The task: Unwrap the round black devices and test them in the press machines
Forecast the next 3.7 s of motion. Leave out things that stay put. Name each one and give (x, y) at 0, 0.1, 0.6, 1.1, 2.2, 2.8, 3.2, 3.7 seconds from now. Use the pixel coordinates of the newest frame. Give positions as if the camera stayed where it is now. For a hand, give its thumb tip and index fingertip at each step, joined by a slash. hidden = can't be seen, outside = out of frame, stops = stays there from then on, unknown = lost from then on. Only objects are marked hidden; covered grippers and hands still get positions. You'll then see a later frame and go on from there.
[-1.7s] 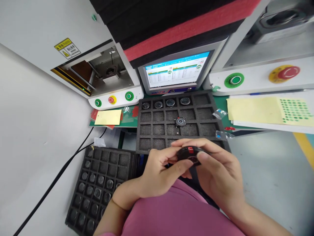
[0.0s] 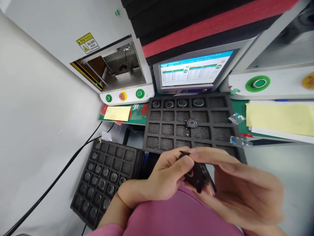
round black device: (197, 173) (198, 175) (196, 183) (224, 175) (191, 99) (191, 99) (191, 99) (188, 97)
round black device: (192, 123) (192, 123) (192, 123) (192, 123) (192, 123) (192, 123) (192, 123) (171, 94)
round black device: hidden hidden hidden hidden hidden hidden (138, 94) (168, 121)
left hand: (193, 160)/(195, 171) (196, 164)/(196, 172) (191, 166)/(198, 174) (206, 148)/(221, 161) (148, 88)/(148, 87) unknown
right hand: (195, 184)/(229, 169) (197, 185)/(232, 169) (210, 201)/(238, 179) (218, 174)/(260, 174) (212, 91)/(215, 90) unknown

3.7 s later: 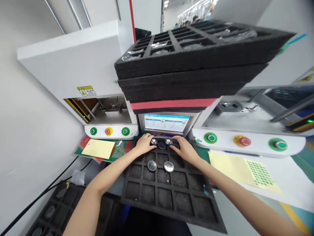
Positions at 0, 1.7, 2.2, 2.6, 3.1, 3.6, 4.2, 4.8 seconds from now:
round black device: (168, 142) (241, 108) hidden hidden hidden hidden hidden hidden
round black device: (152, 166) (152, 166) (152, 166) (152, 166) (151, 167) (147, 163) (168, 218) (175, 227)
right hand: (169, 147)/(169, 142) (238, 101)/(243, 102) unknown

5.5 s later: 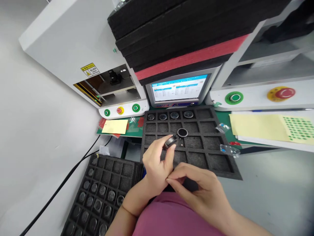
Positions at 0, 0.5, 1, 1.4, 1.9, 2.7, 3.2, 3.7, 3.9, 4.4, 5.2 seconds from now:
round black device: (170, 142) (161, 133) (162, 135) stops
round black device: (183, 132) (180, 132) (178, 134) (185, 155) (189, 167) (193, 169) (171, 146) (170, 145) (167, 147) (166, 144) (185, 153)
small red sticker: hidden (157, 141) (156, 149) (158, 182) (158, 194) (163, 196) (156, 182) (157, 182) (156, 179) (154, 163) (170, 180)
left hand: (171, 145)/(173, 138) (167, 129)/(164, 132) (177, 134)/(182, 142) (191, 162)/(189, 157) (194, 175)/(194, 169) (198, 176)/(199, 170) (178, 150)/(175, 148) (170, 148)/(168, 145) (172, 146)/(170, 146) (177, 142)/(174, 143) (197, 163)/(188, 141)
right hand: (169, 176)/(170, 186) (181, 134)/(184, 131) (180, 139)/(181, 124) (199, 161)/(195, 159) (201, 172)/(202, 176) (209, 173)/(212, 179) (208, 173)/(204, 178) (163, 183)/(166, 190) (158, 181)/(175, 183) (247, 141)/(251, 149) (220, 143)/(214, 146)

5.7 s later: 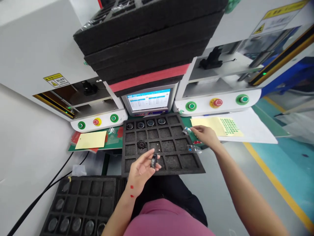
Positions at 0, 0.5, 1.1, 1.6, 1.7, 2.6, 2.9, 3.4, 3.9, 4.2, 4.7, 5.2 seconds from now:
round black device: (141, 145) (141, 145) (141, 145) (141, 145) (141, 145) (141, 145) (141, 145) (140, 146) (140, 147) (141, 146) (134, 145) (160, 158)
round black device: (154, 161) (150, 162) (150, 162) (151, 160) (152, 161) (155, 160) (174, 123) (176, 120) (172, 121) stops
clear film with blue tab: (187, 130) (179, 152) (165, 164) (162, 164) (160, 164) (155, 159) (166, 138) (175, 120) (172, 121) stops
clear film with blue tab: (195, 149) (195, 149) (195, 149) (195, 149) (195, 149) (195, 149) (195, 149) (195, 149) (195, 149) (195, 149) (192, 148) (175, 161)
small red sticker: (132, 187) (128, 180) (129, 183) (137, 185) (139, 187) (147, 196) (143, 182) (139, 168) (136, 159) (132, 158) (123, 157) (135, 175)
small red sticker: (132, 196) (127, 189) (129, 194) (139, 195) (141, 198) (151, 204) hidden hidden hidden hidden (124, 162) (134, 183)
left hand: (155, 169)/(154, 150) (149, 166)/(156, 154) (152, 161)/(158, 156) (156, 157)/(156, 158) (157, 158)/(159, 158) (153, 158)/(156, 154) (173, 127)/(174, 125) (173, 127)/(172, 123) (141, 148)/(140, 140) (142, 150)/(143, 141) (139, 141)/(139, 145) (158, 162)/(162, 149)
right hand: (189, 125)/(192, 130) (181, 145)/(184, 150) (167, 163)/(169, 169) (165, 162)/(168, 168) (163, 163)/(166, 169) (173, 156)/(181, 159) (204, 161)/(207, 163) (216, 167)/(219, 170) (171, 133)/(173, 127) (167, 129)/(169, 124) (195, 144)/(197, 149) (177, 158)/(179, 165)

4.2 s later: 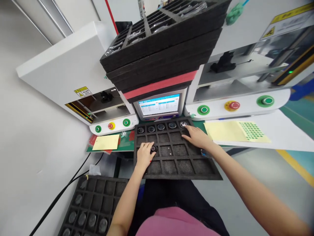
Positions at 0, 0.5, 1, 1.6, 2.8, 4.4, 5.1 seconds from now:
round black device: (153, 149) (147, 146) (172, 157) (177, 163) (142, 140) (143, 143) (143, 143)
clear film with blue tab: (206, 153) (207, 153) (185, 160) (177, 165) hidden hidden hidden
small red sticker: (144, 159) (137, 156) (148, 172) (153, 185) hidden hidden hidden
small red sticker: hidden (137, 162) (147, 179) (153, 193) hidden hidden hidden
left hand: (154, 153)/(155, 144) (151, 143)/(151, 146) (170, 160)/(173, 150) (179, 174)/(177, 154) (147, 142)/(145, 141) (78, 221)/(75, 221) (75, 208)/(75, 207)
right hand: (179, 132)/(182, 128) (211, 149)/(214, 154) (188, 158)/(190, 166) (179, 164)/(181, 171) (200, 164)/(202, 166) unknown

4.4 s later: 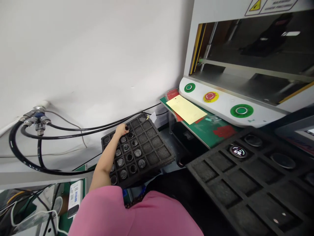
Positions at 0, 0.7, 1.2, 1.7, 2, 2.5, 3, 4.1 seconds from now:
round black device: hidden hidden (258, 213) outside outside outside outside hidden
round black device: hidden hidden (245, 200) outside outside (304, 218) (274, 177) outside
clear protective film: hidden hidden (258, 213) outside outside outside outside hidden
small red sticker: hidden hidden (209, 173) (258, 205) (259, 205) (241, 194) hidden outside
small red sticker: hidden hidden (201, 176) (246, 206) (247, 207) (233, 199) hidden outside
left hand: (129, 128)/(127, 126) (133, 122)/(132, 121) (250, 208)/(264, 208) outside outside outside/(312, 220) (313, 199)/(306, 183) unknown

